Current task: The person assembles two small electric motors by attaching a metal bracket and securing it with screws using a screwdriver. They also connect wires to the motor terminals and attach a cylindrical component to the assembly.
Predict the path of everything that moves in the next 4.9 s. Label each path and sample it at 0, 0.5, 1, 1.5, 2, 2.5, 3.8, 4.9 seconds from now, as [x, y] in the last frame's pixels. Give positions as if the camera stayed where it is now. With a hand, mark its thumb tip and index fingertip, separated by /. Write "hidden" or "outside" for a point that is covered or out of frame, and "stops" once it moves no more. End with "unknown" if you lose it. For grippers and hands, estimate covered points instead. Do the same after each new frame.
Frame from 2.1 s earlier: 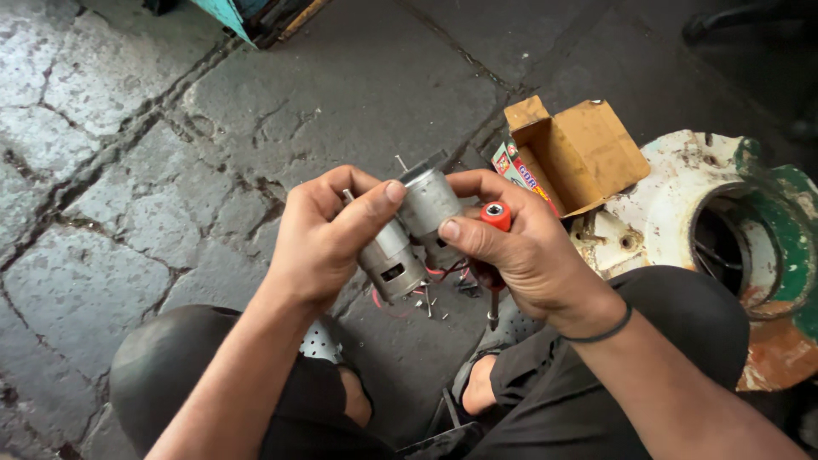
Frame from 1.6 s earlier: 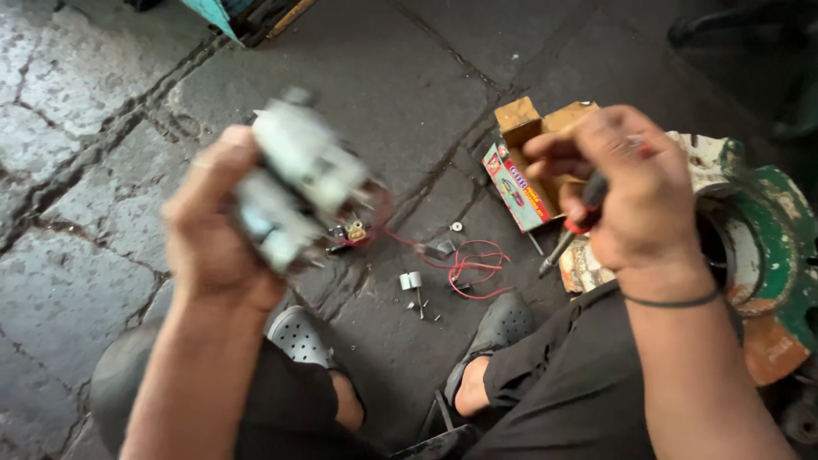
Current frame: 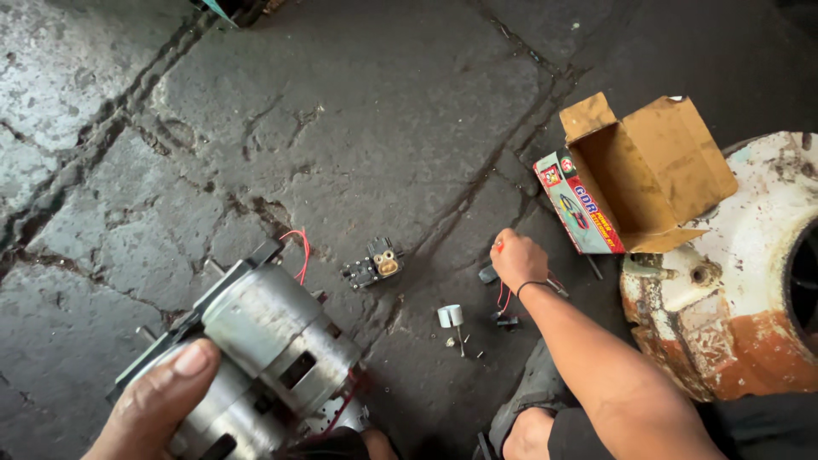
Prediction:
twin silver motor assembly with black bracket and red wires: [249, 368] [323, 377] [307, 403] outside [195, 447] [163, 429] [510, 459] outside
red and black screwdriver: [537, 276] [531, 231] [568, 261] [517, 286] [433, 147] [449, 190] [815, 435] outside
small silver screw: hidden hidden hidden hidden hidden hidden [696, 435] outside
left hand: [175, 314]/[215, 294] [285, 367]/[312, 345] [265, 391]/[284, 373] [129, 382]/[152, 356] [163, 346]/[170, 324] [150, 404]/[146, 348] [446, 389]/[475, 368] outside
right hand: [494, 246]/[500, 243] [507, 218]/[508, 220] [587, 188]/[590, 190] [475, 237]/[480, 251] [389, 132]/[388, 132] [439, 188]/[432, 186] [704, 441]/[716, 434] outside

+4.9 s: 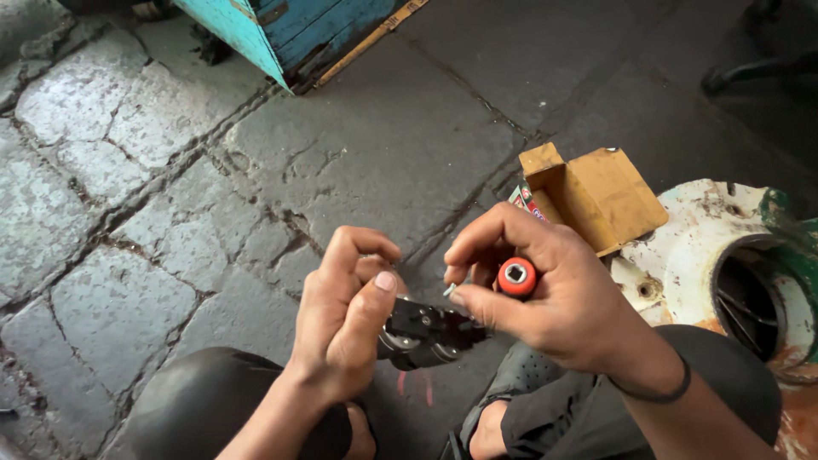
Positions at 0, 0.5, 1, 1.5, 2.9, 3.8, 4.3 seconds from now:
twin silver motor assembly with black bracket and red wires: [422, 335] [441, 365] [438, 373] [439, 368] [441, 357] [418, 330] [373, 302]
red and black screwdriver: [515, 277] [501, 302] [482, 320] [477, 308] [563, 246] [529, 228] [501, 230]
small silver screw: [450, 290] [441, 328] [434, 352] hidden hidden hidden hidden
left hand: [386, 278]/[389, 253] [402, 306]/[411, 298] [415, 306]/[412, 295] [412, 300]/[406, 291] [403, 280]/[399, 282] [388, 252]/[382, 253] [360, 229]/[349, 229]
right hand: [460, 302]/[460, 269] [451, 342]/[452, 310] [447, 359]/[440, 314] [440, 350]/[434, 300] [721, 151]/[682, 192] [652, 152]/[608, 136] [556, 201]/[541, 203]

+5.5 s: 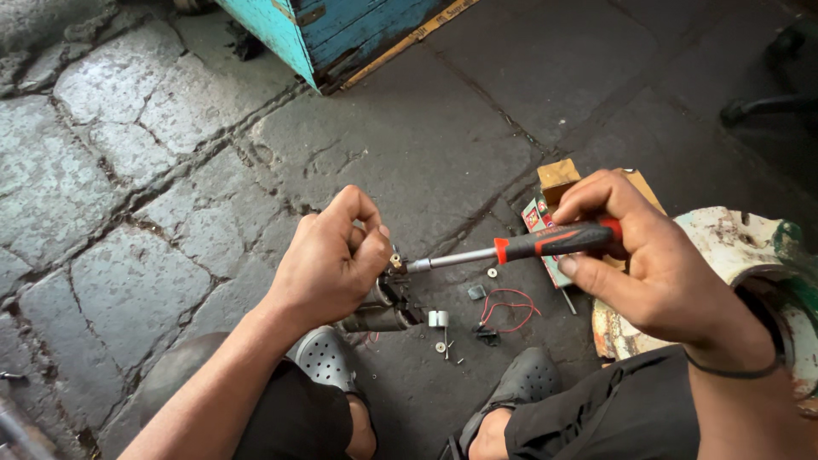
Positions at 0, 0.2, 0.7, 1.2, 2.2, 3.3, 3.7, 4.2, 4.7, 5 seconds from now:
red and black screwdriver: [514, 248] [514, 249] [513, 255] [508, 246] [503, 250] [505, 251] [505, 254] [505, 253] [504, 255] [500, 263]
right hand: [562, 263]/[562, 229] [569, 239]/[553, 223] [559, 236]/[560, 218] [565, 248]/[563, 223] [556, 255]/[555, 229] [557, 247]/[561, 228] [554, 265]/[564, 231] [546, 265]/[565, 225] [547, 269]/[559, 224] [550, 247]/[537, 248]

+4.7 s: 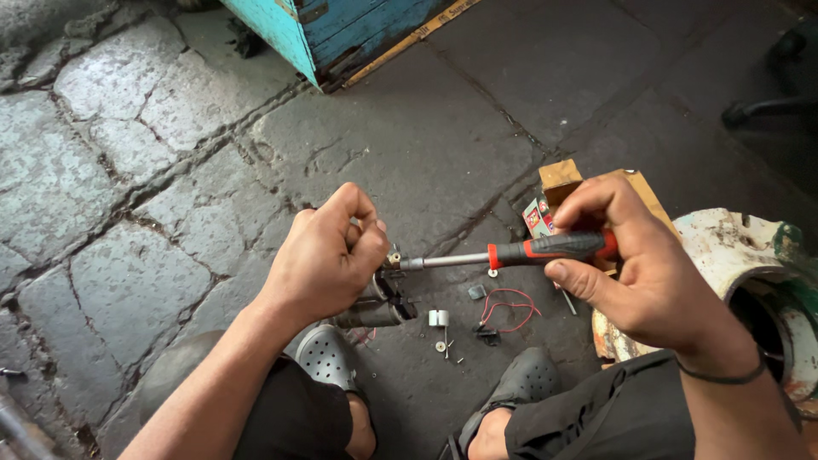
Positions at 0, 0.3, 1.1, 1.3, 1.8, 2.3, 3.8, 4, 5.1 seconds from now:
twin silver motor assembly with black bracket and red wires: [376, 303] [373, 302] [368, 301] [369, 304] [356, 298] [314, 318] [288, 309] [295, 298] [472, 224]
red and black screwdriver: [506, 254] [503, 262] [499, 262] [497, 259] [489, 266] [463, 322] [439, 299] [440, 289] [545, 240]
left hand: [378, 226]/[366, 230] [376, 226]/[363, 228] [372, 226]/[360, 227] [376, 230]/[363, 229] [364, 221]/[352, 223] [371, 225]/[304, 271] [345, 211]/[284, 262] [324, 193]/[302, 247] [465, 233]/[461, 207]
right hand: [550, 269]/[562, 223] [553, 247]/[539, 248] [528, 279]/[541, 246] [529, 269]/[540, 241] [509, 280]/[515, 251] [482, 340]/[471, 302] [410, 312]/[428, 316] [431, 298]/[436, 302] [492, 251]/[504, 223]

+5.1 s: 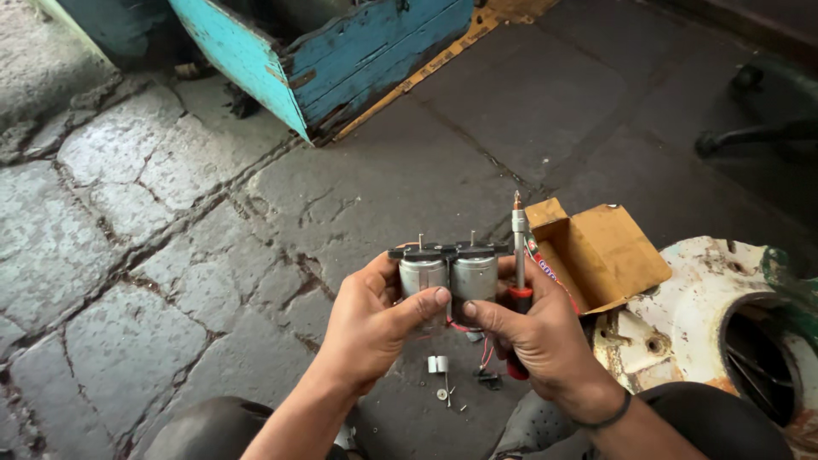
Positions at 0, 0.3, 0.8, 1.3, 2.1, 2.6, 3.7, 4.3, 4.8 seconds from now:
twin silver motor assembly with black bracket and red wires: [450, 281] [452, 286] [454, 278] [456, 272] [449, 281] [442, 289] [440, 297] [432, 314] [402, 302]
left hand: [441, 292]/[438, 265] [435, 296]/[435, 268] [449, 295]/[437, 266] [458, 300]/[453, 302] [456, 301]/[454, 300] [460, 313]/[463, 310] [464, 321]/[460, 309] [461, 344]/[428, 296] [433, 326]/[397, 286]
right hand: [471, 305]/[481, 277] [480, 311]/[486, 281] [484, 298]/[497, 270] [485, 291]/[493, 265] [484, 296]/[487, 268] [481, 306]/[481, 276] [481, 317]/[479, 280] [497, 327]/[480, 273] [515, 319]/[508, 235]

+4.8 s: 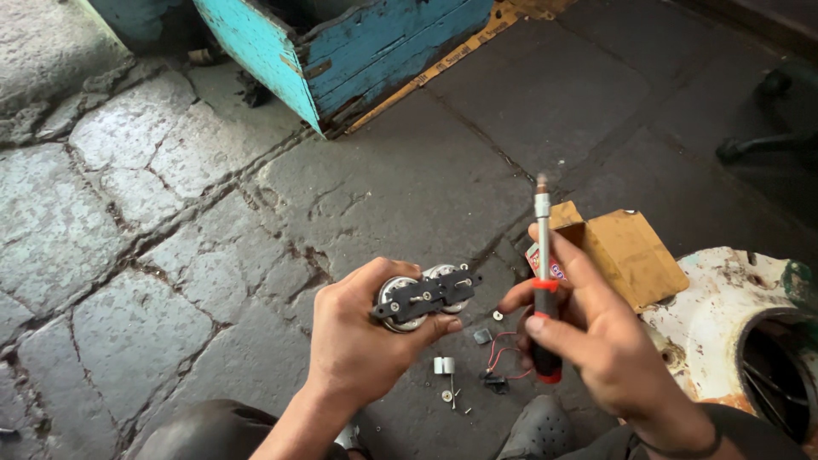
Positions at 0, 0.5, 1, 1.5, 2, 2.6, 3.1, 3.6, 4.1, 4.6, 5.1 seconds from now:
twin silver motor assembly with black bracket and red wires: [424, 298] [391, 287] [386, 292] [390, 294] [391, 308] [389, 284] [386, 260] [389, 261] [361, 269] [387, 281] [408, 289]
red and black screwdriver: [544, 286] [534, 292] [517, 313] [512, 306] [493, 332] [520, 304] [461, 372] [474, 368] [511, 254] [518, 251] [501, 290]
left hand: [456, 323]/[420, 281] [413, 303]/[381, 262] [396, 303]/[372, 267] [366, 310]/[379, 274] [366, 321]/[387, 288] [399, 294]/[374, 261] [413, 281]/[368, 242] [418, 282]/[370, 238] [369, 242]/[373, 244] [377, 251]/[390, 257] [392, 250]/[408, 266]
right hand: [537, 320]/[533, 234] [536, 318]/[523, 277] [524, 330]/[502, 295] [519, 335]/[490, 301] [487, 344]/[481, 316] [515, 309]/[504, 289] [465, 390]/[455, 382] [470, 387]/[466, 368] [516, 267]/[499, 250] [529, 290]/[526, 257] [494, 300]/[485, 296]

